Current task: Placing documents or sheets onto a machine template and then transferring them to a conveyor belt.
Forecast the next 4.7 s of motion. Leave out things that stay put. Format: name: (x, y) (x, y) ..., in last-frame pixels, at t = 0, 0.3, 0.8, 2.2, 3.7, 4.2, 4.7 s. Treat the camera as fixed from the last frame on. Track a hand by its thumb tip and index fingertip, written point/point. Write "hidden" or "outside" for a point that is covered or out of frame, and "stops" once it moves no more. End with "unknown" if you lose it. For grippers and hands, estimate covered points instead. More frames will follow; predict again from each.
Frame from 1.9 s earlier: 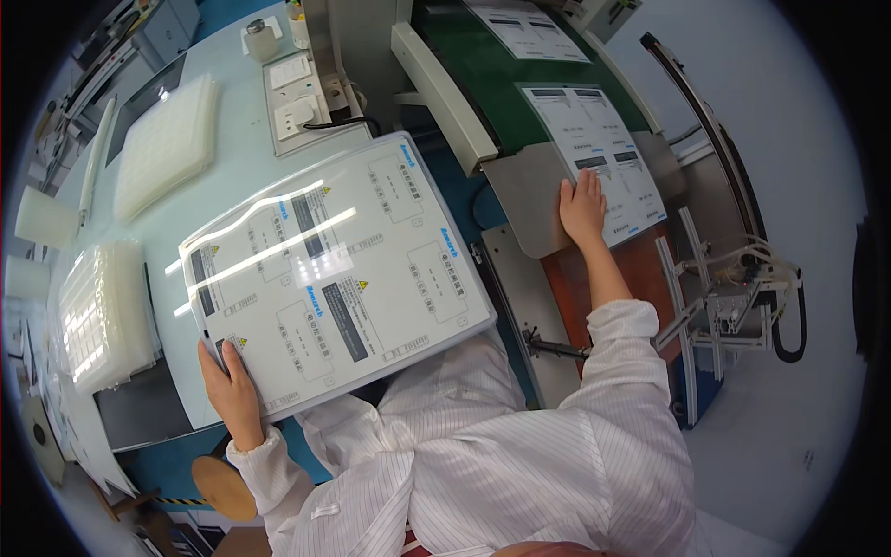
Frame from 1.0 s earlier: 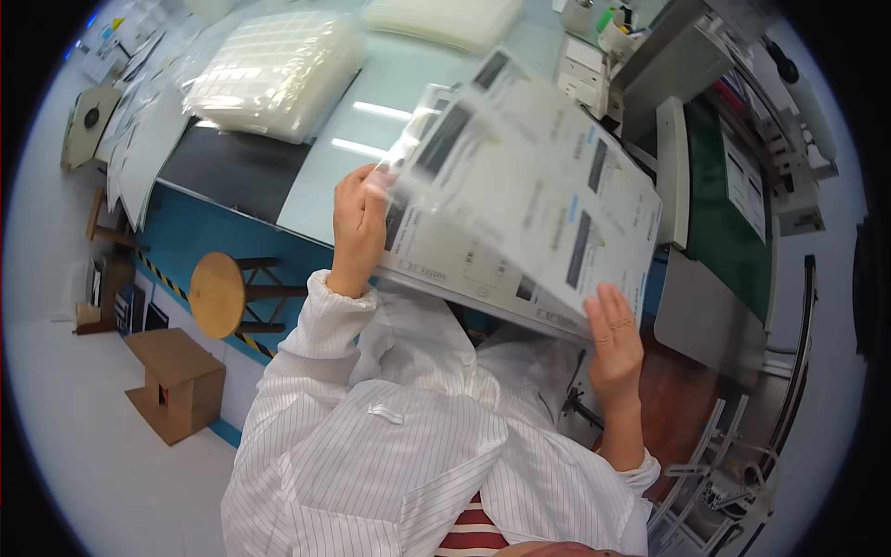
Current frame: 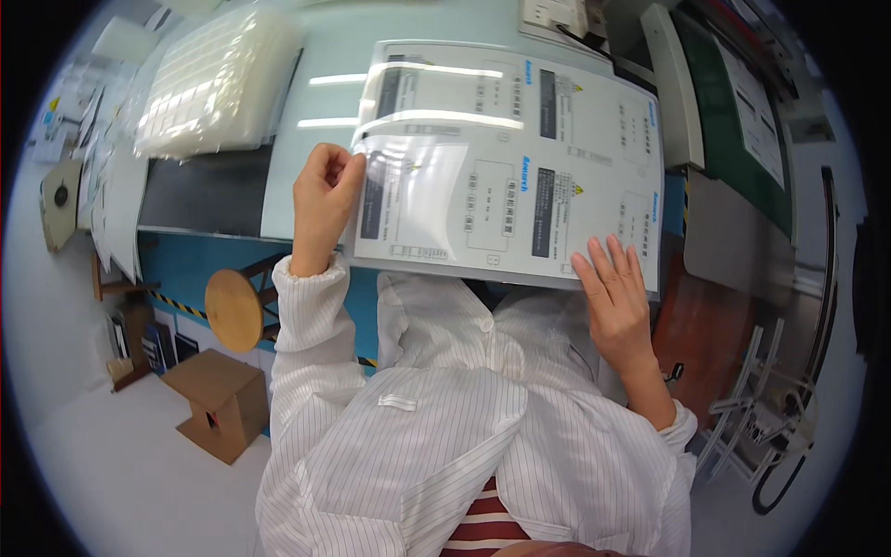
printed plastic label sheet: (753, 111) (753, 111) (753, 111) (762, 232) (508, 157) (507, 157) (513, 162)
left hand: (363, 156)/(353, 168) (357, 161)/(345, 155) (354, 158)/(365, 169) (338, 163)/(347, 159) (352, 165)/(370, 161) (358, 189)/(350, 171) (360, 182)/(349, 161)
right hand: (598, 283)/(584, 255) (579, 293)/(581, 261) (617, 227)/(643, 188) (727, 248)/(749, 245) (636, 289)/(619, 267) (619, 285)/(619, 251) (694, 229)/(701, 208)

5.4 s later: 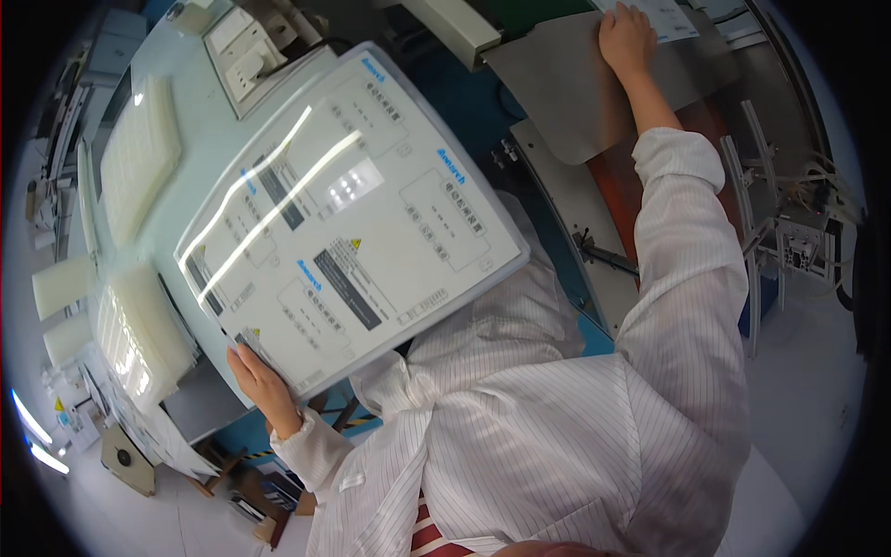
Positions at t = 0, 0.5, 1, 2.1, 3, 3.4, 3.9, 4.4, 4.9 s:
printed plastic label sheet: (643, 14) (631, 11) (626, 64) (314, 241) (341, 218) stops
printed plastic label sheet: hidden hidden outside outside outside outside outside (619, 10) (632, 61)
left hand: (240, 347)/(241, 339) (242, 347)/(246, 340) (249, 340)/(240, 331) (262, 369)/(250, 355) (260, 343)/(246, 333) (250, 343)/(239, 337) (248, 344)/(237, 343) (252, 341)/(238, 340) (263, 341)/(240, 334)
right hand: (607, 15)/(620, 3) (598, 22)/(620, 11) (596, 152)/(614, 102) (456, 283)/(416, 291) (542, 52)/(545, 24) (569, 11)/outside (585, 2)/outside (594, 48)/(620, 34) (622, 146)/(618, 98)

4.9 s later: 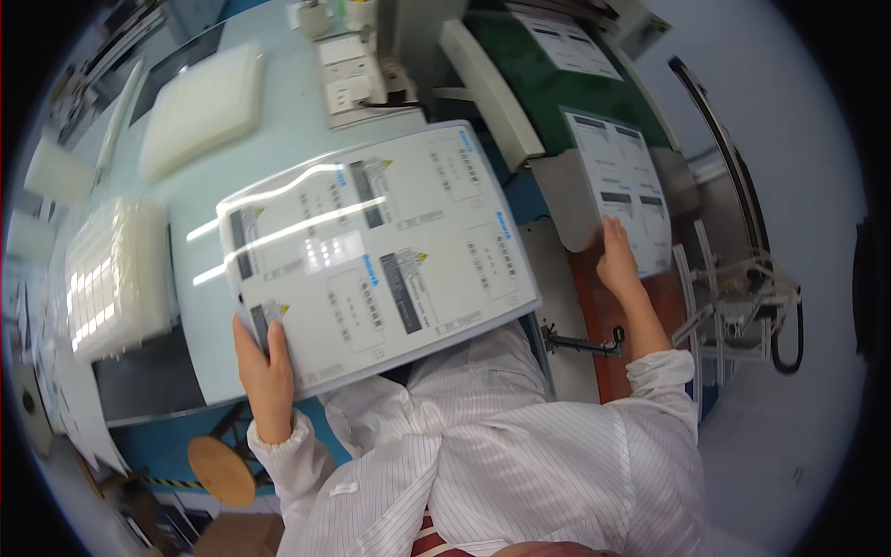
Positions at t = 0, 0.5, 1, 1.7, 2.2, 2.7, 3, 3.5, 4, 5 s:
printed plastic label sheet: (622, 188) (420, 172) (347, 268) (352, 260) (377, 248) (377, 248) (377, 248) (377, 248) (377, 248) hidden
printed plastic label sheet: (568, 45) (568, 45) (568, 45) (568, 45) (568, 45) (625, 121) (619, 120) (622, 154) (621, 186) (348, 267)
left hand: (271, 327)/(241, 314) (224, 339)/(227, 316) (258, 359)/(262, 362) (267, 362)/(262, 374) (251, 324)/(241, 311) (246, 320)/(243, 311) (240, 320)/(239, 317) (246, 319)/(240, 312) (262, 319)/(248, 307) (261, 361)/(253, 339)
right hand: (601, 250)/(606, 215) (534, 266)/(504, 254) (511, 304)/(485, 300) (495, 317)/(479, 293) (572, 183)/(576, 162) (593, 152)/(607, 139) (596, 145)/(610, 136) (594, 181)/(615, 173) (593, 257)/(608, 214) (508, 303)/(479, 299)

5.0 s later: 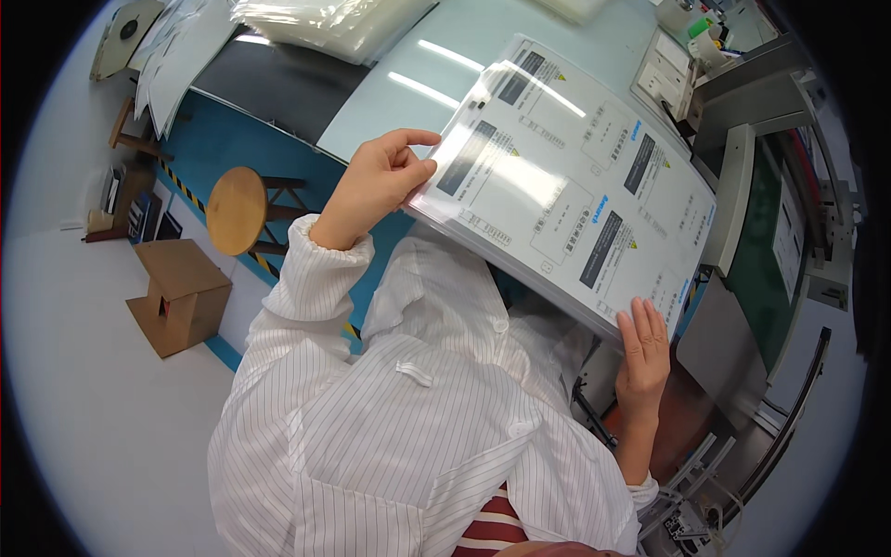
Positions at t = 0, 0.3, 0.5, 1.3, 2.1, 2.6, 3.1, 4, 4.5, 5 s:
printed plastic label sheet: (788, 237) (788, 237) (788, 237) (788, 237) (755, 332) (731, 351) (740, 290) (576, 185) (571, 198) (571, 198)
left hand: (436, 166)/(441, 145) (430, 176)/(432, 154) (433, 173)/(435, 151) (436, 143)/(433, 124) (456, 129)/(424, 103) (466, 134)/(439, 105) (473, 145)/(452, 110) (445, 145)/(445, 123) (443, 140)/(446, 115) (444, 140)/(440, 114)
right hand: (629, 340)/(621, 315) (622, 336)/(624, 310) (621, 337)/(623, 317) (714, 320)/(727, 311) (740, 322)/(751, 331) (681, 360)/(711, 367) (709, 356)/(722, 332) (606, 328)/(595, 309) (589, 335)/(589, 308) (680, 313)/(691, 292)

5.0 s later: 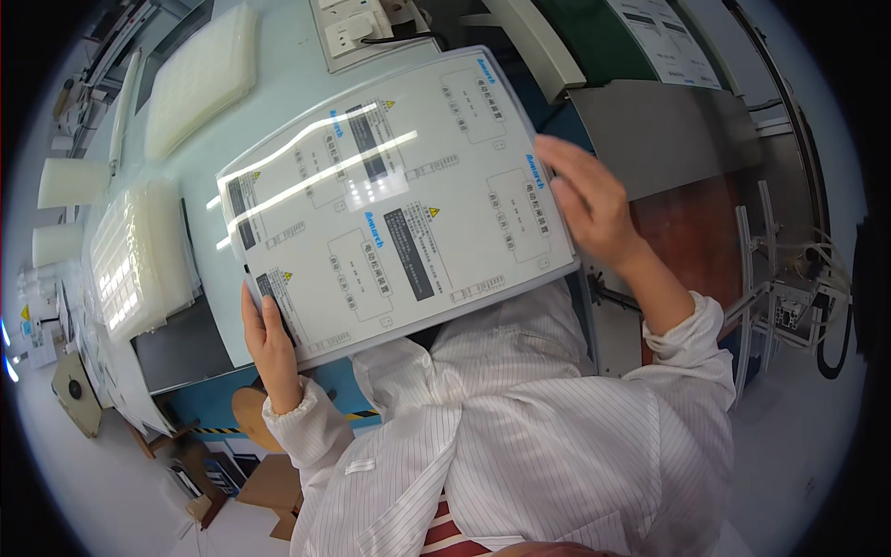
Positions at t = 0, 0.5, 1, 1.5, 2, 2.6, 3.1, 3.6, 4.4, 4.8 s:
printed plastic label sheet: (668, 42) (679, 57) (678, 74) (670, 109) (585, 42) (366, 205) (383, 191) (390, 198) stops
printed plastic label sheet: hidden hidden hidden outside outside outside outside outside (682, 59) (680, 72)
left hand: (264, 299)/(251, 279) (256, 300)/(249, 284) (258, 296)/(256, 282) (266, 290)/(260, 273) (240, 309)/(253, 279) (259, 304)/(263, 294) (268, 299)/(259, 287) (262, 302)/(258, 282) (250, 301)/(260, 292) (252, 299)/(265, 295)
right hand: (561, 181)/(546, 153) (641, 90)/(656, 75) (653, 80)/(672, 74) (645, 181)/(665, 147) (653, 169)/(639, 133) (523, 269)/(490, 265) (507, 294)/(490, 260) (525, 278)/(508, 236) (651, 82)/(667, 71) (655, 80)/(674, 73)

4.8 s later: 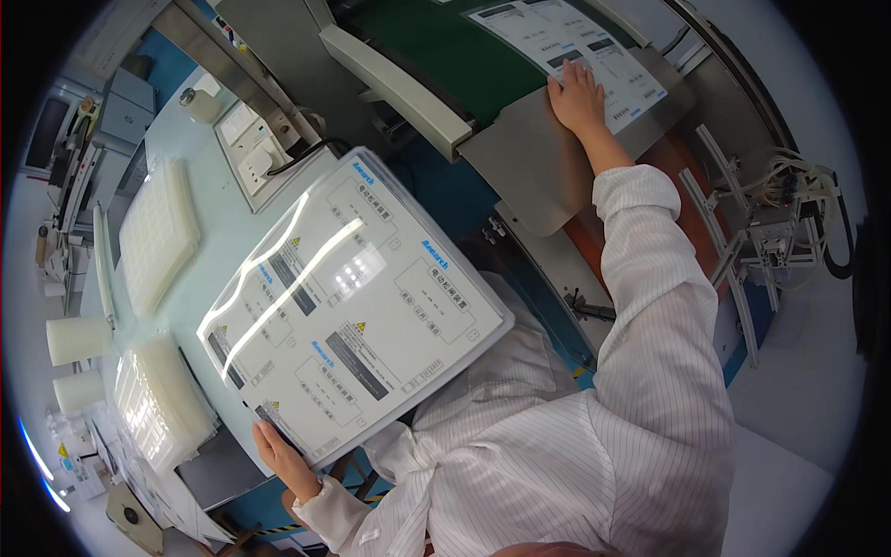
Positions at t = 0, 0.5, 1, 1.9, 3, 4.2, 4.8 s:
printed plastic label sheet: (571, 58) (572, 118) (428, 142) (317, 340) (346, 301) stops
printed plastic label sheet: hidden outside outside outside outside (577, 107) (425, 111)
left hand: (261, 424)/(271, 416) (265, 420)/(272, 407) (272, 420)/(257, 404) (270, 422)/(269, 417) (264, 417)/(258, 404) stops
right hand: (553, 79)/(569, 60) (570, 194)/(589, 148) (524, 213)/(491, 186) (454, 349)/(413, 358) (546, 104)/(557, 80) (557, 179)/(577, 140) (538, 220)/(504, 194)

